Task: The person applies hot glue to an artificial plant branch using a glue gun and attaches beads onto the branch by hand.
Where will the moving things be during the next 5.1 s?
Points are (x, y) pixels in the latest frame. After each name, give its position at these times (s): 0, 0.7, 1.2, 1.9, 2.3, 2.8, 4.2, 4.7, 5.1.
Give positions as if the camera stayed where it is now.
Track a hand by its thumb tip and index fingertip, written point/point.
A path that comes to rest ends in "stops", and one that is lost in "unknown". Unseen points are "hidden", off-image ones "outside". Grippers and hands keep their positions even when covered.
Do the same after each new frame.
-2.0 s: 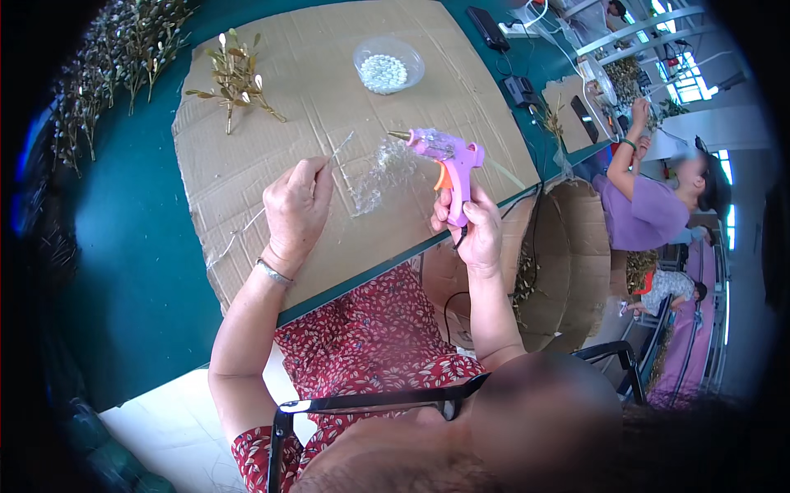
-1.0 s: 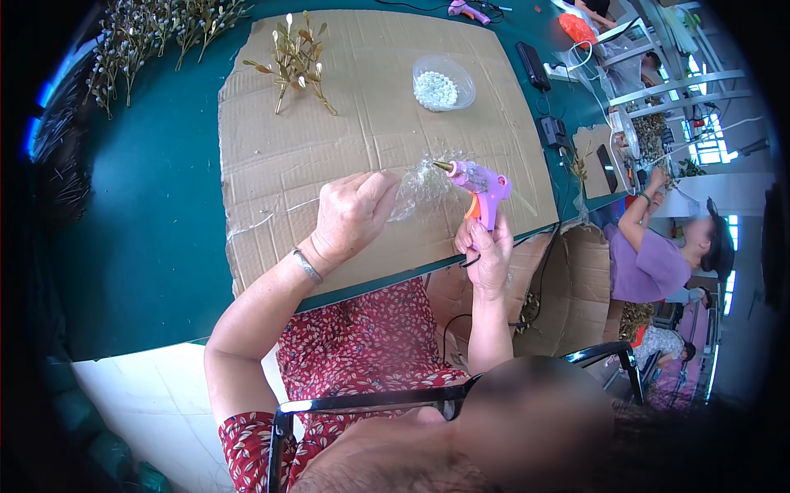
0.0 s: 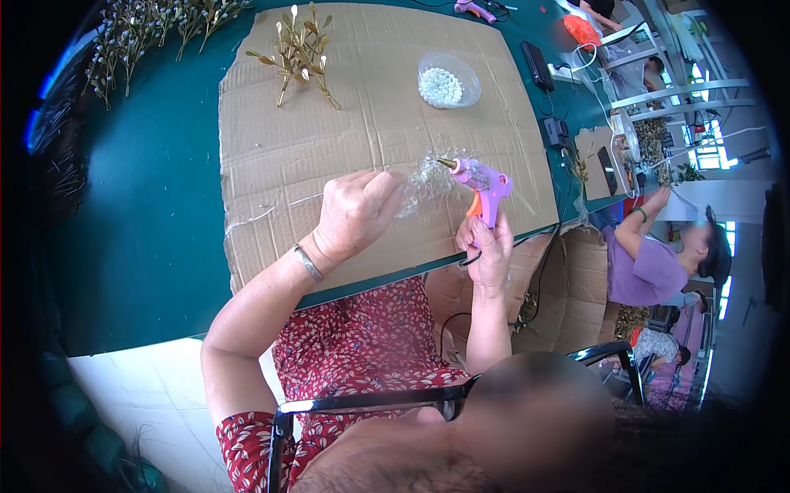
pink hot glue gun: (485, 180) (490, 180) (490, 181) (501, 181) (503, 181) (480, 175) (466, 188) stops
long thin wire: (317, 195) (308, 188) (305, 186) (302, 191) (287, 204) (279, 204) (332, 204) stops
left hand: (396, 188)/(397, 182) (392, 179)/(394, 174) (391, 178)/(393, 171) (383, 174)/(383, 169) (375, 198)/(374, 190) (364, 197)/(360, 193) (415, 274)/(411, 267) (415, 265)/(411, 259) (335, 151)/(335, 156)
right hand: (477, 221)/(480, 199) (486, 221)/(486, 197) (486, 221)/(487, 196) (496, 224)/(495, 199) (496, 218)/(496, 194) (477, 202)/(485, 189) (443, 98)/(439, 99) (353, 93)/(366, 88) (316, 97)/(326, 97)

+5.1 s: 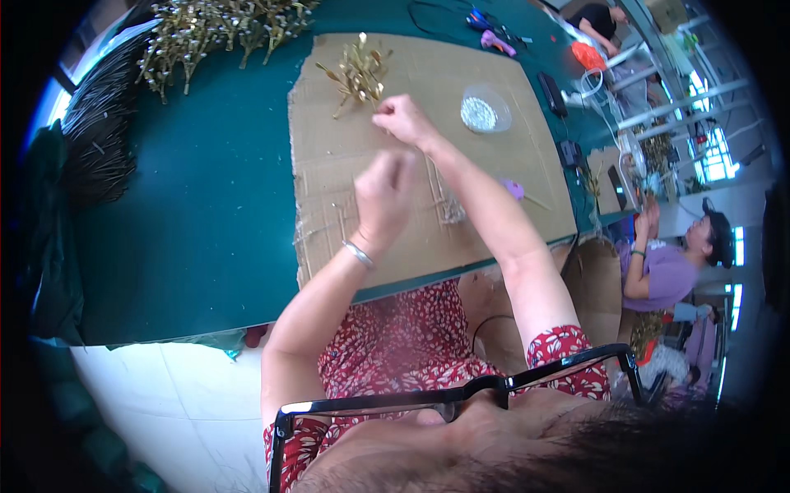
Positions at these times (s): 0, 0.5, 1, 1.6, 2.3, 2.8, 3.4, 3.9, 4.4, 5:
pink hot glue gun: (512, 189) (512, 189) (502, 190) (542, 221) (532, 222) (512, 214) stops
gold leafy artificial branch: (367, 81) (411, 133) (418, 135) (440, 149) (445, 153) (449, 155) (452, 157) (454, 158) (450, 155) (456, 159)
left hand: (403, 162)/(400, 167) (414, 161)/(425, 149) (406, 162)/(403, 149) (416, 177)/(422, 173) (422, 179)/(431, 170) (427, 188)/(427, 170) unknown
right hand: (371, 117)/(378, 118) (421, 175)/(424, 167) (503, 218)/(514, 205) (527, 248)/(510, 231) (514, 252)/(503, 238) (499, 239)/(490, 235) (502, 238)/(493, 243) (500, 237)/(492, 243) (504, 238)/(492, 234) (502, 237)/(493, 241)

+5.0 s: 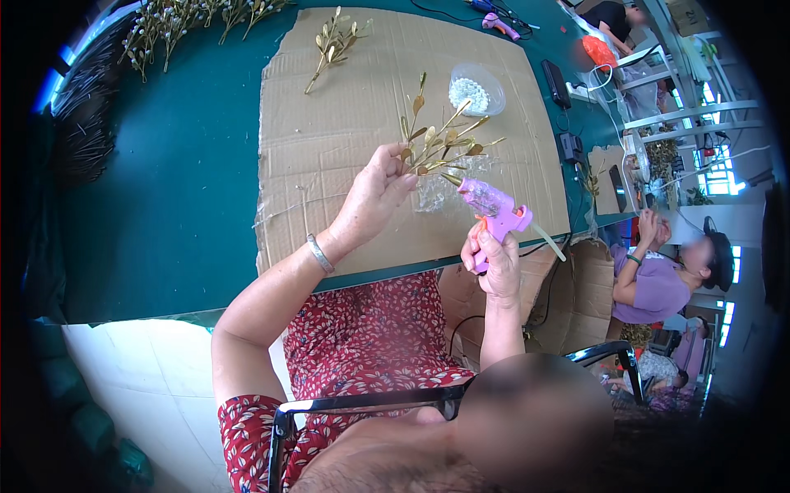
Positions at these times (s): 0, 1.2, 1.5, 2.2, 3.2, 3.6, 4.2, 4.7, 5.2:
pink hot glue gun: (494, 206) (489, 204) (491, 203) (496, 201) (506, 183) stops
gold leafy artificial branch: (436, 141) (433, 142) (432, 140) (424, 135) (391, 114) (369, 106) (382, 107) (396, 122) (410, 129)
small white bead: hidden hidden hidden hidden hidden hidden hidden (464, 142) (449, 171)
left hand: (408, 177)/(407, 152) (408, 175)/(407, 152) (408, 175)/(406, 151) (402, 171)/(403, 151) (384, 152)/(386, 138) (369, 146)/(368, 136) (372, 145)/(375, 138) (389, 160)/(388, 148) (398, 164)/(398, 147)

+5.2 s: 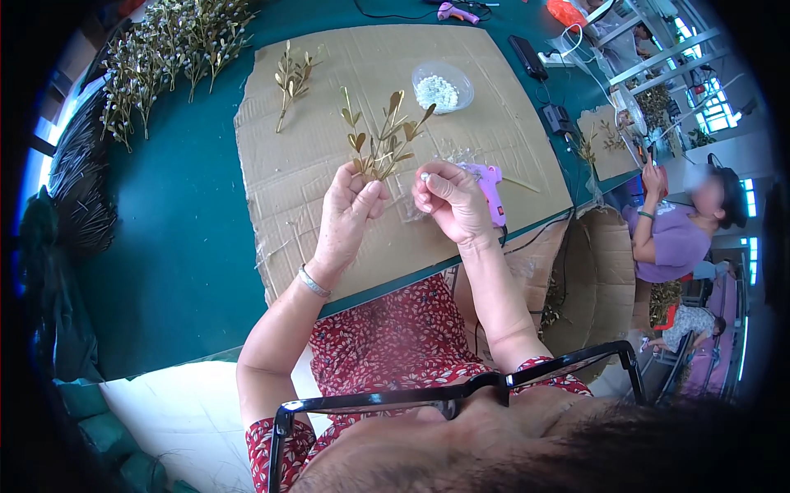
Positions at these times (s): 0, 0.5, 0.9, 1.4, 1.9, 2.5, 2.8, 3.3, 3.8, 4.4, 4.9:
pink hot glue gun: (485, 177) (485, 177) (485, 177) (485, 177) (485, 177) (485, 177) (485, 177) (485, 177) (485, 177) (483, 171) (494, 196)
gold leafy artificial branch: (379, 144) (396, 145) (398, 147) (397, 144) (380, 142) (381, 142) (379, 141) (379, 141) (372, 140) (376, 135) (396, 139)
small white bead: (425, 177) (412, 177) (412, 179) (407, 179) (390, 178) (390, 179) (389, 179) (386, 178) (376, 173) (368, 164) (382, 174)
right hand: (432, 176)/(422, 172) (416, 178)/(411, 170) (415, 183)/(413, 170) (407, 182)/(409, 172) (385, 186)/(397, 175) (386, 185)/(398, 176) (386, 184)/(396, 174) (385, 184)/(391, 175) (434, 185)/(453, 171) (496, 198)/(495, 190) (490, 227)/(475, 211)

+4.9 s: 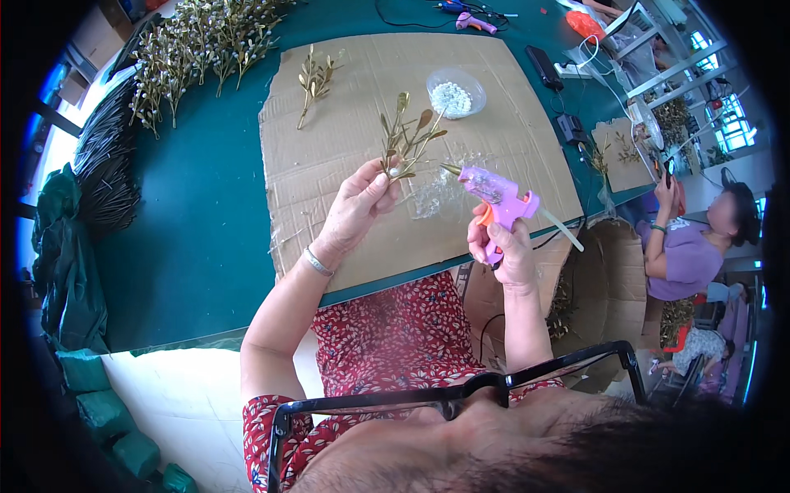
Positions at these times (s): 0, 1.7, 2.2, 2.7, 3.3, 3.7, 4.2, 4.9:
pink hot glue gun: (499, 195) (495, 194) (495, 194) (493, 192) (494, 190) (504, 192) (491, 181) (493, 176)
gold leafy artificial branch: (407, 139) (422, 151) (424, 150) (423, 150) (421, 149) (407, 142) (394, 138) (377, 133)
small white bead: (394, 171) hidden hidden hidden hidden (399, 173) (387, 169) (371, 163)
right hand: (494, 225)/(480, 210) (490, 222)/(483, 216) (491, 221)/(484, 218) (491, 220)/(483, 213) (490, 220)/(485, 218) (506, 223)/(496, 211) (497, 199)/(497, 191) (448, 96)/(450, 91)

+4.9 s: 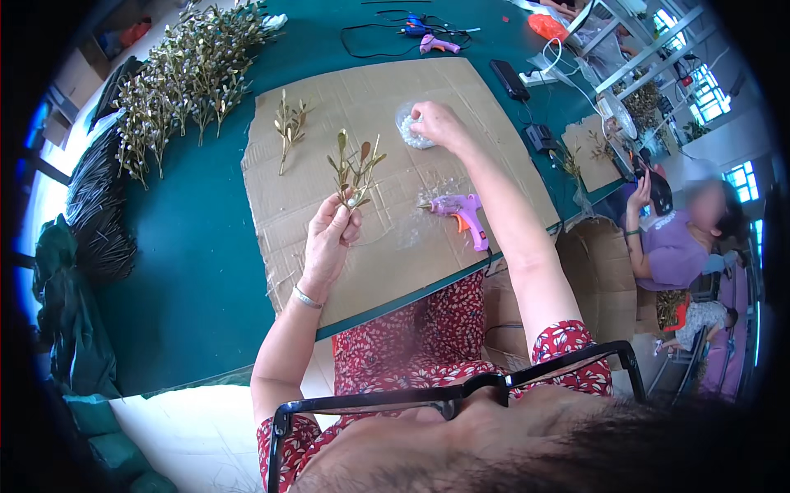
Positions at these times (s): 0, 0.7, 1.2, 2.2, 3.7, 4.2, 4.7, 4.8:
gold leafy artificial branch: (353, 173) (364, 175) (375, 180) (386, 186) (404, 195) stops
small white bead: (351, 202) (361, 208) (371, 213) (382, 217) (394, 231) stops
small white bead: hidden (437, 176) (433, 219) (418, 212) (424, 221) stops
left hand: (342, 207)/(350, 192) (354, 213)/(363, 194) (360, 215)/(370, 200) (368, 219)/(375, 201) (381, 227)/(384, 206) stops
right hand: (417, 125)/(418, 119) (443, 178)/(442, 170) (440, 221)/(435, 216) (430, 211)/(412, 214) (419, 229)/(426, 219) stops

